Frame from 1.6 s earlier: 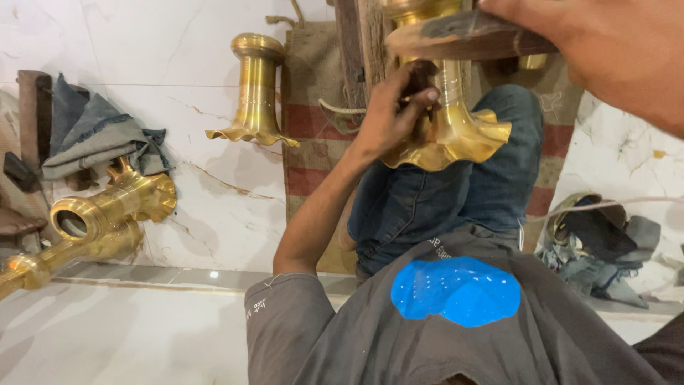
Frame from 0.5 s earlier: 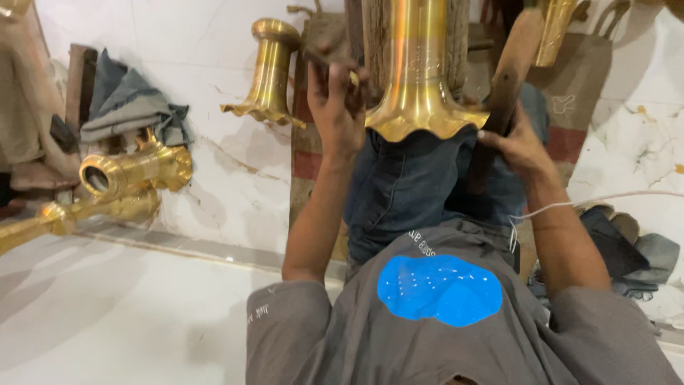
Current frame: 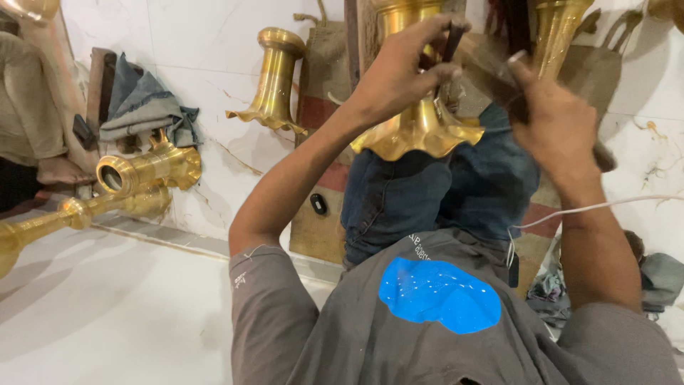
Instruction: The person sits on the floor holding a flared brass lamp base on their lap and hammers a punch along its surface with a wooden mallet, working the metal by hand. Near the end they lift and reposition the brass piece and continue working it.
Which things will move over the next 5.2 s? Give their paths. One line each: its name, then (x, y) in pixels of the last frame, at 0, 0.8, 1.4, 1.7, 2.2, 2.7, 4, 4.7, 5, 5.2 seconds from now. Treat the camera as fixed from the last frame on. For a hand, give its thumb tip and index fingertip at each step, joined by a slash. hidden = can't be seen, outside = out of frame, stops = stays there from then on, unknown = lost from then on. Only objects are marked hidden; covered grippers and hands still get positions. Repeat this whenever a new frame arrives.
wooden mallet stick: (518, 94) (565, 39) (529, 72) (603, 67) (523, 31) (537, 79) (579, 27) (559, 21) (557, 24) (555, 26)
dark metal punch: (449, 53) (435, 64) (439, 65) (442, 62) (432, 64) (434, 63) (455, 67) (452, 67) (442, 70) (435, 67)
left hand: (456, 69)/(462, 22) (442, 80)/(444, 49) (442, 81)/(440, 61) (444, 80)/(449, 54) (437, 82)/(433, 59) (436, 78)/(442, 38) (466, 85)/(476, 54) (461, 81)/(470, 53) (451, 79)/(450, 55) (451, 73)/(447, 45)
right hand: (516, 112)/(542, 55) (553, 73)/(558, 22) (559, 96)/(575, 48) (562, 80)/(594, 45) (554, 61)/(555, 23) (543, 117)/(563, 47) (610, 57)/outside (629, 39)/outside unknown

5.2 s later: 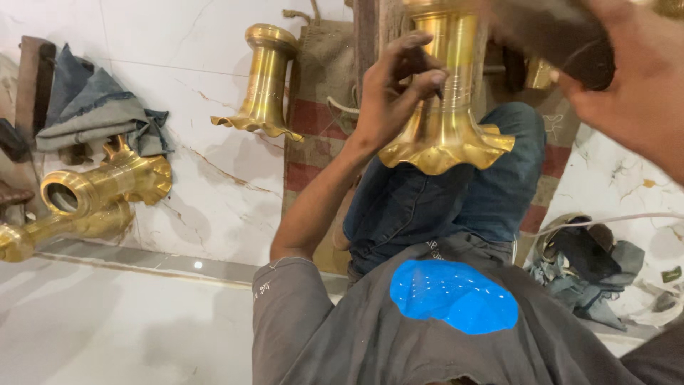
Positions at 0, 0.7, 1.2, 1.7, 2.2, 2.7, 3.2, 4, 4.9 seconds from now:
wooden mallet stick: (556, 37) (605, 71) (547, 39) (526, 69) (576, 81) (554, 75) (628, 68) (586, 72) (538, 84)
dark metal punch: (430, 71) (450, 73) (437, 80) (451, 86) (456, 72) (467, 85) (464, 82) (458, 81) (452, 85)
left hand: (445, 78)/(442, 49) (447, 91)/(459, 59) (446, 94)/(443, 65) (450, 103)/(454, 81) (458, 96)/(468, 61) (461, 101)/(474, 80) (462, 101)/(463, 80) (458, 102)/(462, 79) (452, 101)/(454, 72)
right hand: (566, 74)/(568, 5) (567, 92)/(585, 45) (555, 61)/(545, 21) (552, 87)/(580, 29) (537, 117)/(571, 64) (561, 108)/(602, 74) (574, 102)/(600, 60) (574, 107)/(584, 56) (567, 106)/(573, 43)

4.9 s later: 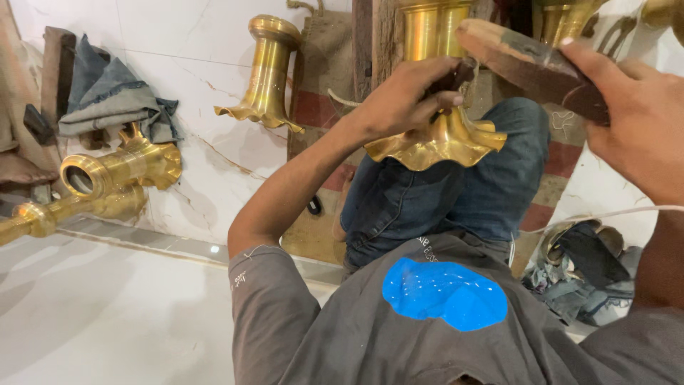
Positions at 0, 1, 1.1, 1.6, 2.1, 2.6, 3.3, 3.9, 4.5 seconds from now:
wooden mallet stick: (550, 77) (516, 21) (592, 18) (512, 29) (522, 55) (530, 83) (545, 29) (533, 47) (514, 82)
dark metal punch: (460, 77) (426, 78) (425, 77) (430, 80) (406, 88) (356, 133) (366, 151) (355, 146) (356, 135)
flared brass lamp base: (436, 88) (436, 88) (436, 88) (436, 88) (436, 88) (433, 65) (431, 63) (434, 68) (437, 59)
left hand: (459, 94)/(462, 64) (436, 85)/(437, 60) (438, 85)/(439, 61) (442, 89)/(446, 64) (404, 91)/(410, 71) (365, 123)/(373, 104) (382, 134)/(376, 122) (365, 127)/(368, 116) (369, 120)/(371, 100)
right hand: (582, 102)/(589, 34) (579, 47)/(554, 12) (583, 50)/(557, 13) (589, 63)/(546, 8) (592, 85)/(544, 17) (519, 95)/(498, 59) (529, 73)/(499, 28) (532, 78)/(488, 43) (536, 86)/(497, 41)

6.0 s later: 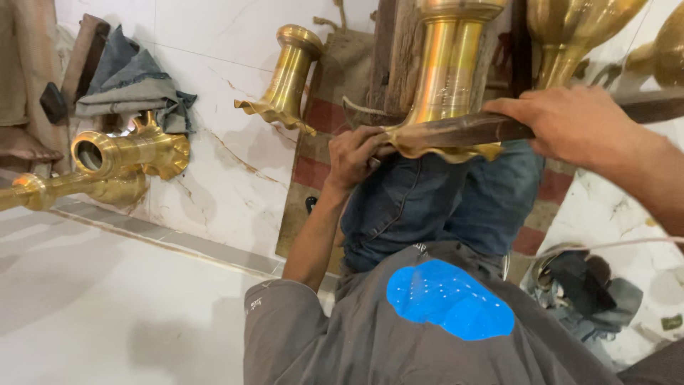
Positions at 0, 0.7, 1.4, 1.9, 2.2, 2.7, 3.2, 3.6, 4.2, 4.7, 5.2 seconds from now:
wooden mallet stick: (518, 124) (516, 107) (549, 147) (553, 144) (552, 148) (554, 144) (545, 144) (548, 146) (545, 154) (515, 138) (521, 110)
dark metal punch: (373, 160) (386, 159) (370, 123) (222, 205) (223, 199) (268, 193) (322, 187) (373, 180) (350, 148) (352, 42) (300, 83)
flared brass lamp base: (449, 81) (449, 76) (425, 69) (231, 172) (237, 191) stops
flared brass lamp base: (287, 80) (287, 80) (287, 80) (287, 80) (287, 80) (287, 80) (286, 96) (391, 94) (431, 87) (443, 98) (443, 98)
left hand: (395, 148)/(390, 133) (419, 154)/(395, 129) (383, 109)/(366, 103) (214, 187)/(219, 203) (219, 180)/(221, 196) (241, 105)/(246, 116) (271, 119)/(275, 131) (365, 162)/(367, 167) (374, 141)/(363, 145) (372, 55)/(364, 31) (311, 81)/(294, 66)
right hand: (546, 118)/(507, 80) (559, 89)/(530, 64) (509, 148)/(539, 125) (519, 145)/(540, 129) (521, 147)/(541, 137) (521, 144)/(543, 130) (513, 141)/(535, 127) (518, 145)/(541, 135) (509, 159)/(558, 130) (504, 160)/(523, 118) (513, 111)/(480, 92)

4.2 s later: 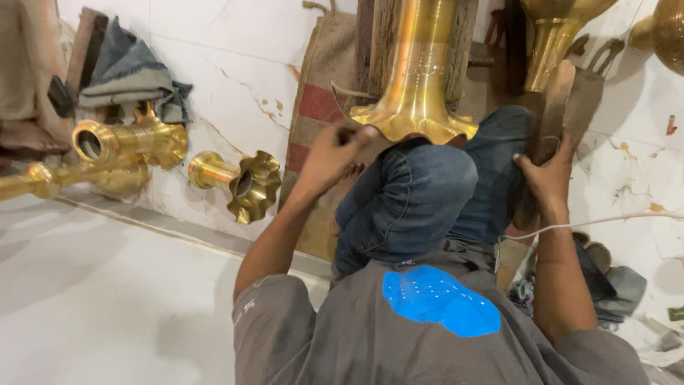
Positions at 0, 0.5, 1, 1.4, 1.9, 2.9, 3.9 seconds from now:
wooden mallet stick: (548, 139) (516, 123) (517, 92) (559, 53) (609, 83) (519, 49) (536, 84)
dark metal punch: (345, 136) (341, 26) (293, 71) (316, 46) (450, 69) (434, 70) (435, 64)
left hand: (369, 128)/(359, 133) (361, 39)/(352, 14) (303, 68)/(286, 54) (332, 45)/(314, 27) (453, 93)/(461, 43) (437, 89)/(434, 62) (438, 89)/(444, 47)
right hand: (511, 146)/(562, 114) (505, 146)/(523, 102) (508, 93)/(474, 75) (467, 71)/(457, 46) (590, 131)/(614, 98) (555, 81)/(556, 38) (522, 125)/(536, 68)

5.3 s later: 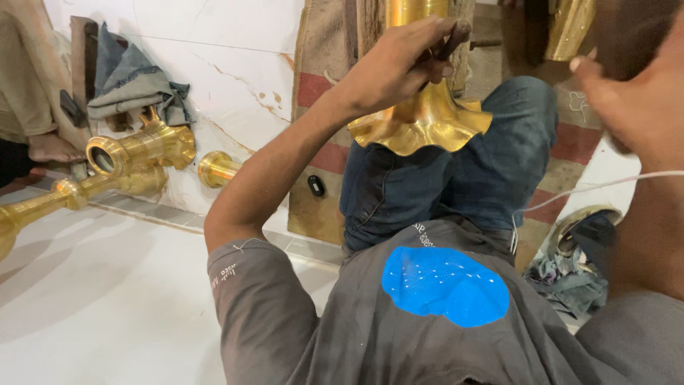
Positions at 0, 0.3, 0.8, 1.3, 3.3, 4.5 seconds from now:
wooden mallet stick: (631, 48) (563, 29) (541, 38) (574, 32) hidden outside
dark metal punch: (449, 47) (447, 46) (443, 47) (436, 49) (426, 67) (443, 47)
left hand: (446, 70)/(456, 32) (445, 70)/(453, 32) (438, 69)/(447, 26) (440, 71)/(444, 30) (439, 76)/(440, 44) (456, 59)/(452, 17)
right hand: (592, 70)/(628, 4) (584, 62)/(606, 7) (583, 67)/(583, 18) (576, 62)/(582, 21) unknown

